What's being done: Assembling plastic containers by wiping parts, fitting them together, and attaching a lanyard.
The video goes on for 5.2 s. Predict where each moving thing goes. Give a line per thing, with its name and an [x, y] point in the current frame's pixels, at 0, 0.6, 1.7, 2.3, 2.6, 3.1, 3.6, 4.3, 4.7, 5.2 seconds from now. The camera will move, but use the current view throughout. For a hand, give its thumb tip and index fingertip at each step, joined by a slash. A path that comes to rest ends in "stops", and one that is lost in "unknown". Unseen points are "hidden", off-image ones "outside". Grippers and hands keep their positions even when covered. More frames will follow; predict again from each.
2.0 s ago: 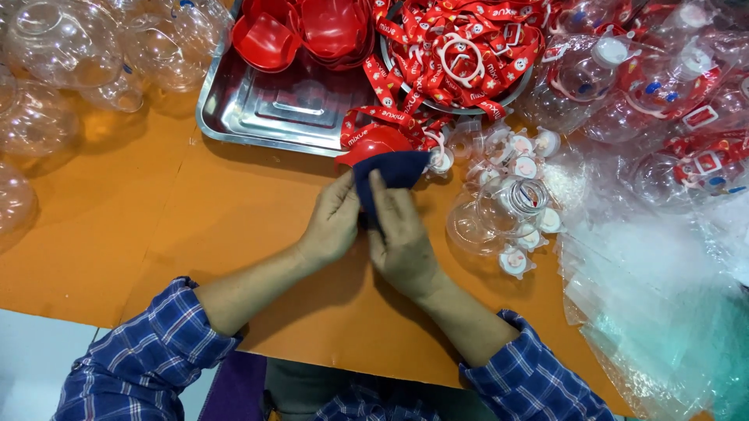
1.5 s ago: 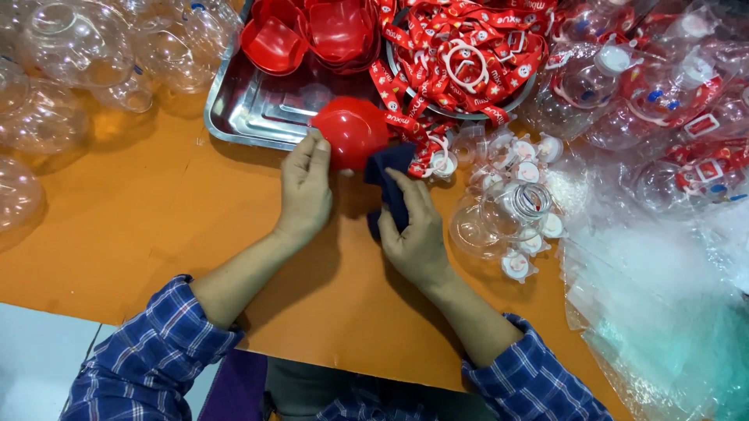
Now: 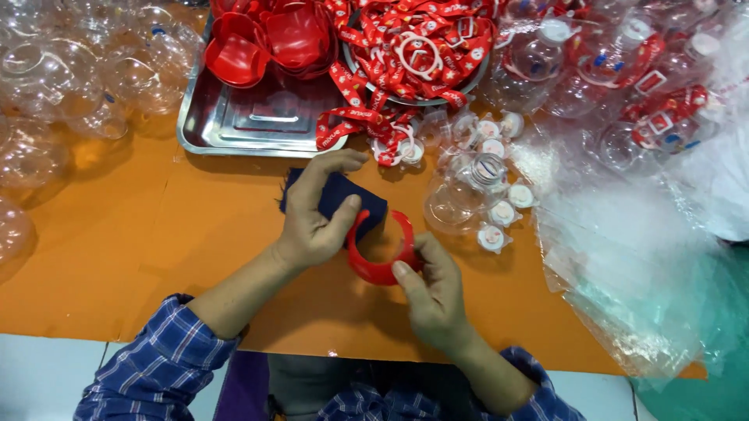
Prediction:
red plastic shell: [382, 255] [456, 249] [462, 244] [462, 208] [447, 205] [448, 203] [440, 200] stops
clear plastic bottle with blue eyes: [465, 192] [477, 189] [469, 222] [468, 186] [456, 194] [460, 195] [460, 207] stops
red lanyard with pink ring: [365, 129] [365, 129] [365, 129] [365, 129] [365, 129] [365, 129] [369, 121] [368, 124] [377, 103] [432, 186]
left hand: [354, 194]/[356, 166] [473, 214]/[484, 152] [487, 267]/[472, 166] [464, 236]/[442, 135] [473, 232]/[453, 152] [466, 237]/[458, 159] [393, 157]/[397, 138] [392, 159]/[392, 152] [376, 93]/[380, 84] [423, 143]/[442, 131]
right hand: [398, 263]/[396, 263] [481, 243]/[468, 253] [532, 218]/[522, 187] [481, 212]/[470, 127] [477, 198]/[472, 149] [496, 185]/[479, 149] [539, 176]/[493, 156] [522, 171]/[488, 165] [549, 167]/[511, 158] [556, 207]/[496, 111]

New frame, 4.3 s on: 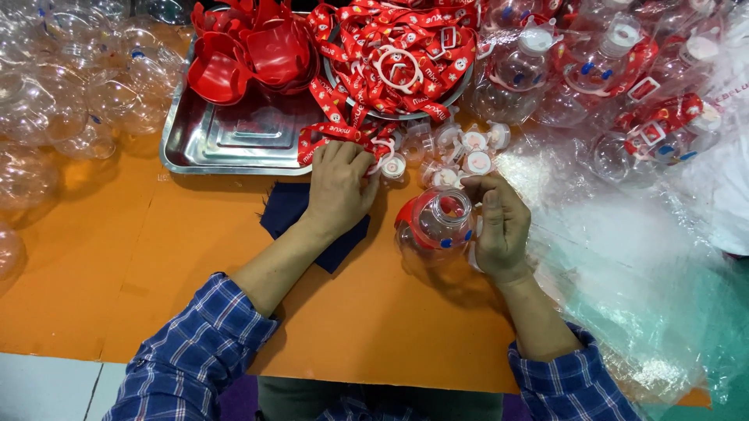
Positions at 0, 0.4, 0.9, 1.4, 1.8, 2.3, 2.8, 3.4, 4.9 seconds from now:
red lanyard with pink ring: [349, 138] [348, 121] [382, 216] [428, 292] [429, 303] [440, 293] [433, 284] [425, 294] [431, 270]
left hand: [372, 174]/[371, 167] [338, 114]/[344, 104] [351, 181]/[373, 167] [373, 253]/[382, 269] [412, 271]/[427, 281] [379, 274]/[410, 259] [333, 257]/[372, 226] [319, 236]/[347, 242] [442, 231]/[432, 240]
right hand: [496, 190]/[464, 182] [523, 187]/[487, 176] [482, 256]/[442, 140] [484, 256]/[472, 288] [482, 353]/[458, 337] [536, 265]/[513, 266] [597, 330]/[564, 284] [578, 390]/[543, 348] [452, 228]/[465, 200]

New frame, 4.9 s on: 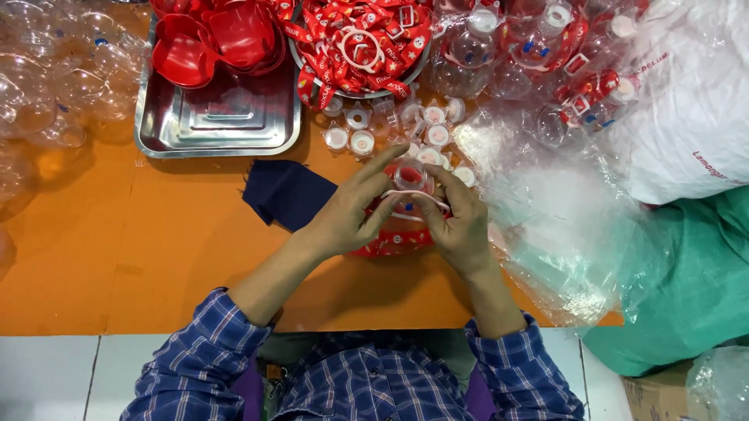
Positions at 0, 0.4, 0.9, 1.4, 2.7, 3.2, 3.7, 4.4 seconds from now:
red plastic shell: [396, 193] [396, 193] [396, 193] [396, 193] [383, 235] [378, 244] [373, 240] [377, 233]
clear plastic bottle with blue eyes: [407, 195] [407, 195] [407, 195] [407, 195] [387, 250] [380, 259] stops
red lanyard with pink ring: [400, 228] [404, 224] [409, 227] [412, 236] [384, 240] [377, 252] [370, 257] [379, 265]
left hand: [405, 193]/[398, 202] [407, 196]/[400, 198] [410, 199]/[397, 202] [408, 188]/[407, 197] [360, 212]/[360, 228] [349, 234]/[352, 256] [351, 252]/[339, 266] [356, 243]/[347, 251]
right hand: [415, 191]/[425, 167] [424, 191]/[425, 171] [428, 188]/[433, 190] [431, 197]/[430, 211] [410, 214]/[412, 240] [410, 230]/[408, 263] [409, 230]/[407, 263] [417, 244]/[408, 263]

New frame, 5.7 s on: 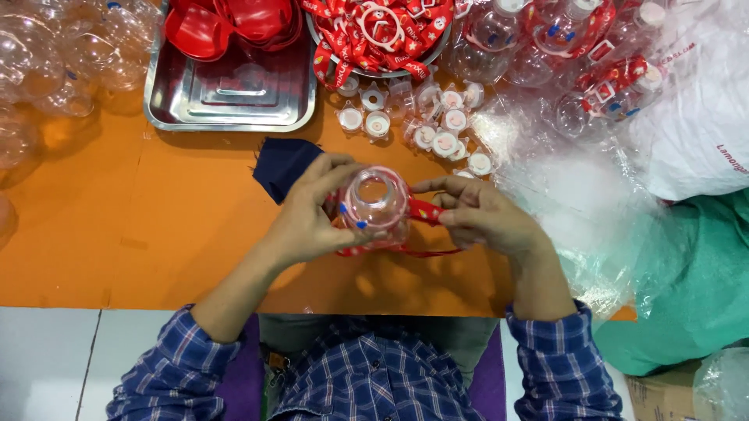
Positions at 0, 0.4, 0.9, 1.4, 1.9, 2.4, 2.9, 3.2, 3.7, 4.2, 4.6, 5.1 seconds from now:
red plastic shell: [372, 205] [355, 179] [432, 170] [425, 166] [400, 169] [397, 162] [390, 160] [383, 166] [373, 168] [365, 172] stops
clear plastic bottle with blue eyes: [374, 205] [361, 170] [438, 166] [432, 163] [402, 174] [404, 166] [398, 166] [391, 168] [381, 173] [373, 172] stops
red lanyard with pink ring: [410, 220] [386, 218] [383, 192] [383, 218] [380, 226] [375, 219] [364, 207] [359, 216] [369, 228] [383, 227] stops
left hand: [383, 236]/[371, 171] [375, 214]/[356, 138] [376, 206]/[367, 152] [375, 266]/[381, 251] [364, 197]/[351, 147] [359, 183]/[360, 184] [344, 153]/[341, 135] [310, 128]/[313, 129] [360, 212]/[356, 123] [378, 204]/[369, 146] stops
right hand: [440, 216]/[415, 190] [423, 223]/[426, 166] [445, 156]/[445, 124] [424, 155]/[424, 124] [387, 176]/[383, 150] [386, 181]/[387, 142] [381, 187]/[406, 128] [382, 191]/[402, 130] [386, 204]/[403, 124] [447, 126]/[449, 114] [425, 160]/[449, 128] [432, 136]/[441, 124]

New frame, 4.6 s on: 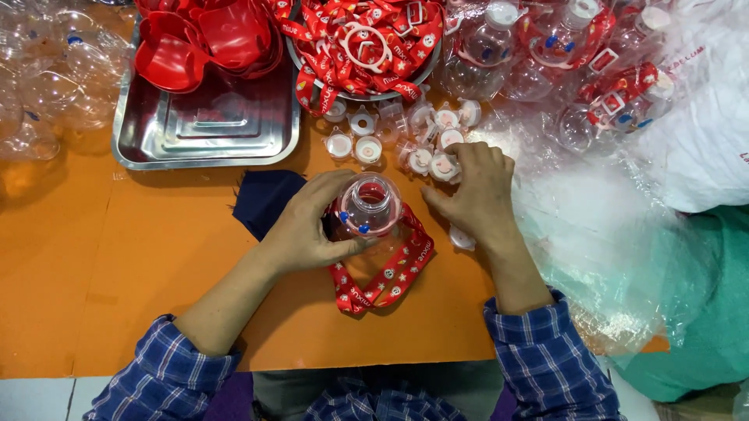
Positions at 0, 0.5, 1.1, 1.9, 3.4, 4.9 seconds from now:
red plastic shell: [358, 208] [357, 207] [358, 212] [361, 214] [359, 214] [359, 223]
clear plastic bottle with blue eyes: [367, 208] [367, 207] [367, 213] [372, 212] [371, 211] [368, 224]
red lanyard with pink ring: [380, 271] [380, 271] [375, 278] [369, 284] [371, 283] [376, 282]
white and clear bottle cap: [445, 166] [449, 166] [385, 190] [345, 203] [352, 201] [442, 195]
left hand: [373, 244]/[364, 181] [374, 245]/[364, 181] [382, 249]/[369, 181] [376, 250]/[365, 176] [379, 250]/[368, 176] [383, 263]/[378, 194]
right hand: [425, 188]/[449, 153] [432, 164]/[441, 150] [389, 208]/[385, 172] [369, 231]/[375, 142] [342, 228]/[364, 137] [419, 192]/[431, 154]

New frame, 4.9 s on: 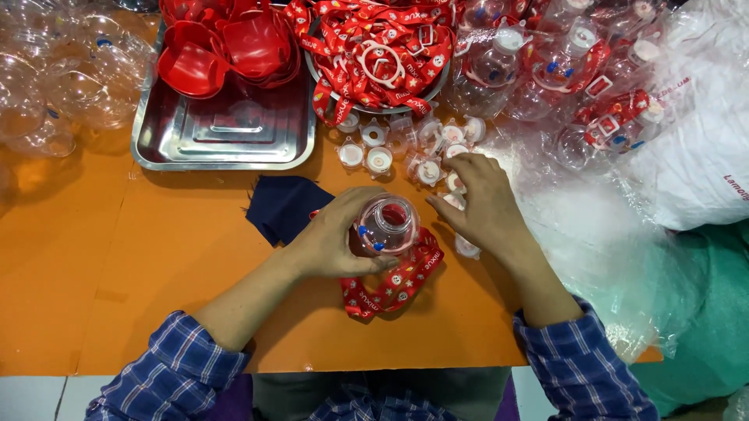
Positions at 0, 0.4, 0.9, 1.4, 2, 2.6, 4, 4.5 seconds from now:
white and clear bottle cap: hidden hidden [429, 133] [431, 151] [397, 215] [398, 213] hidden hidden
white and clear bottle cap: [379, 160] [379, 160] [379, 160] [379, 160] [379, 160] [379, 160] [375, 163] [394, 142]
right hand: [430, 200]/[442, 165] [420, 157]/[428, 140] [420, 150]/[425, 146] [443, 161]/[449, 157] [392, 235]/[382, 203] [388, 235]/[385, 159] [371, 178]/[380, 157] [388, 155]/[389, 148]

